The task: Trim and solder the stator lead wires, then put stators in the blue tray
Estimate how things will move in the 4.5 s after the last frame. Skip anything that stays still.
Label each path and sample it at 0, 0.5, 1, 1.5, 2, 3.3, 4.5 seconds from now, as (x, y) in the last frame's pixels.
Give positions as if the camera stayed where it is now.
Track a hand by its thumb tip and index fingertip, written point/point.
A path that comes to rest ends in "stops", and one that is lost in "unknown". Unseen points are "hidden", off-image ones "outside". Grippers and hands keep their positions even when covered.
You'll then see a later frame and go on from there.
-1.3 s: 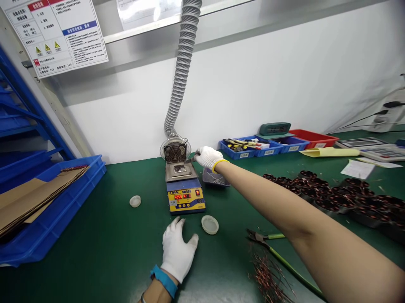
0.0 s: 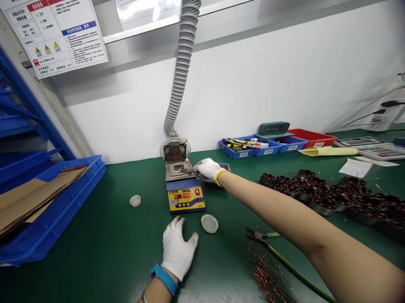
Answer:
thin metal solder scraper: (189, 172) (190, 171) (190, 168) (189, 170) (189, 171) (188, 174) (222, 172)
right hand: (192, 167)/(194, 172) (194, 166)/(196, 171) (193, 165)/(197, 170) (192, 164)/(194, 170) (191, 166)/(194, 171) (191, 166)/(192, 172) (227, 177)/(231, 175)

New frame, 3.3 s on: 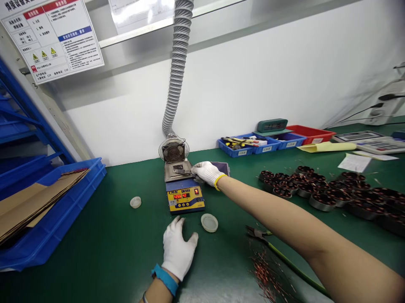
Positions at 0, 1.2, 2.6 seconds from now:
thin metal solder scraper: (187, 174) (220, 171) (217, 176)
right hand: (190, 166)/(191, 172) (226, 176)/(229, 174) (279, 202)/(279, 196)

